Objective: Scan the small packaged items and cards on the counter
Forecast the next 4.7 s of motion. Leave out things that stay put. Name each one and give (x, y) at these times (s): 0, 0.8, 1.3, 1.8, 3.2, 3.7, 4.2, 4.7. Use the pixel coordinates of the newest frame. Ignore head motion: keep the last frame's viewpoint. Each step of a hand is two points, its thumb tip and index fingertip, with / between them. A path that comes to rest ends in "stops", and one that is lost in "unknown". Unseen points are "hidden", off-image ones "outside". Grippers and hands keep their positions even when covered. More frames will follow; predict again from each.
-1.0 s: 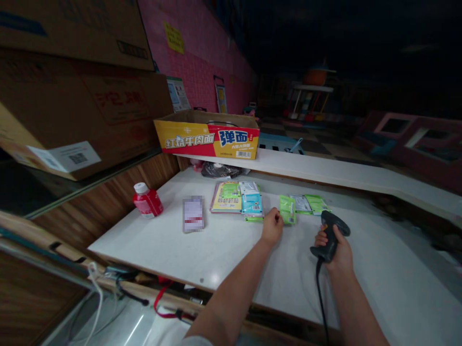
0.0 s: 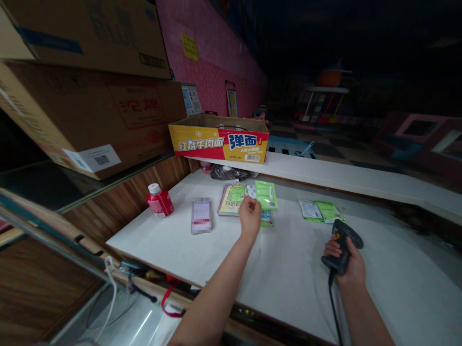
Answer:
black barcode scanner: (343, 244) (342, 244) (344, 242) (343, 238) (349, 274) (345, 247) stops
larger green sachet: (266, 195) (236, 195) stops
silver-white sachet: (310, 209) (310, 209) (310, 209) (310, 209) (305, 221) (303, 220) (302, 217) (242, 186)
left hand: (258, 203)/(256, 207) (245, 210)/(247, 202) (276, 211)/(281, 205) (305, 209)/(300, 208) (288, 216)/(290, 218) (289, 216)/(289, 215) (292, 218)/(295, 216) (237, 189)/(238, 187)
right hand: (343, 239)/(338, 237) (343, 237)/(337, 237) (345, 234)/(338, 235) (347, 230)/(337, 232) (335, 274)/(342, 282) (346, 236)/(336, 240) (349, 239)/(338, 239) (349, 240)/(339, 240)

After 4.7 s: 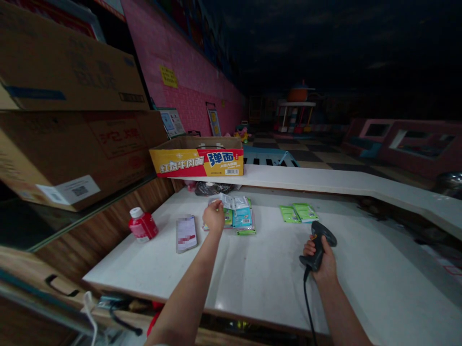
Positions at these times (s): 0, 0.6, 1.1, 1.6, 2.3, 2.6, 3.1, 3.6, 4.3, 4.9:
black barcode scanner: (320, 244) (318, 243) (331, 243) (330, 243) (325, 243) (317, 255) (321, 266) (314, 243) (321, 245) (321, 247)
small green sachet: (305, 211) (305, 211) (305, 211) (303, 207) (277, 218) (276, 218) (276, 217) (277, 219) (232, 199) (224, 204)
left hand: (220, 204)/(222, 202) (231, 205)/(233, 202) (290, 219)/(293, 217) (304, 212)/(299, 208) (278, 226)/(279, 226) (276, 225)/(276, 224) (276, 225)/(276, 228) (278, 225)/(277, 227) (229, 209)/(231, 207) (229, 216)/(229, 209)
right hand: (320, 236)/(314, 238) (320, 234)/(314, 237) (334, 234)/(324, 237) (333, 234)/(324, 236) (328, 233)/(320, 237) (311, 246)/(307, 251) (314, 261)/(311, 268) (310, 235)/(306, 238) (318, 238)/(314, 240) (319, 239)/(314, 240)

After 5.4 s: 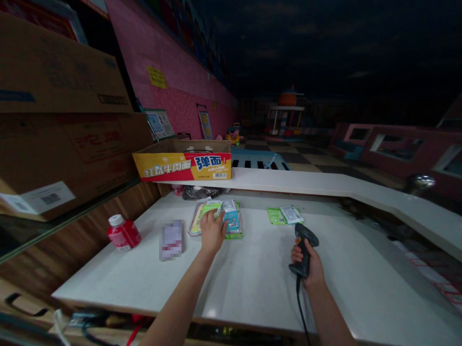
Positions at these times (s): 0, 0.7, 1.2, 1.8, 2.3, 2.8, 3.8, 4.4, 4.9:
black barcode scanner: (304, 246) (314, 244) (313, 243) (307, 246) (298, 273) (293, 268) (302, 242) stops
silver-white sachet: (292, 214) (292, 214) (282, 209) (267, 235) (266, 235) (266, 239) (267, 236) (228, 207) (233, 212)
left hand: (226, 220)/(226, 212) (290, 217)/(284, 218) (284, 215)/(282, 215) (254, 230)/(254, 231) (253, 230)/(253, 231) (254, 231)/(254, 231) (255, 232)/(257, 233) (228, 218)/(229, 210) (238, 226)/(237, 217)
right hand: (303, 240)/(300, 241) (315, 237)/(309, 239) (314, 236)/(309, 239) (305, 237)/(300, 241) (289, 275)/(293, 282) (283, 268)/(291, 275) (300, 238)/(293, 239) stops

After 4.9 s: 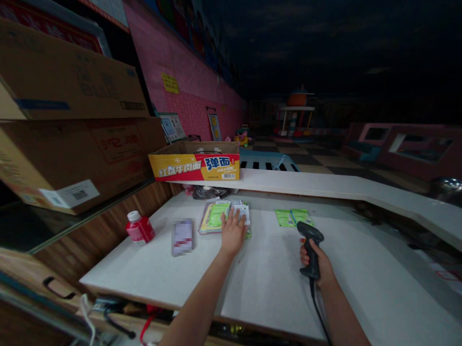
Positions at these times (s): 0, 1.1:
left hand: (245, 226)/(245, 216) (281, 223)/(277, 221)
right hand: (308, 239)/(302, 241) (317, 235)/(309, 237)

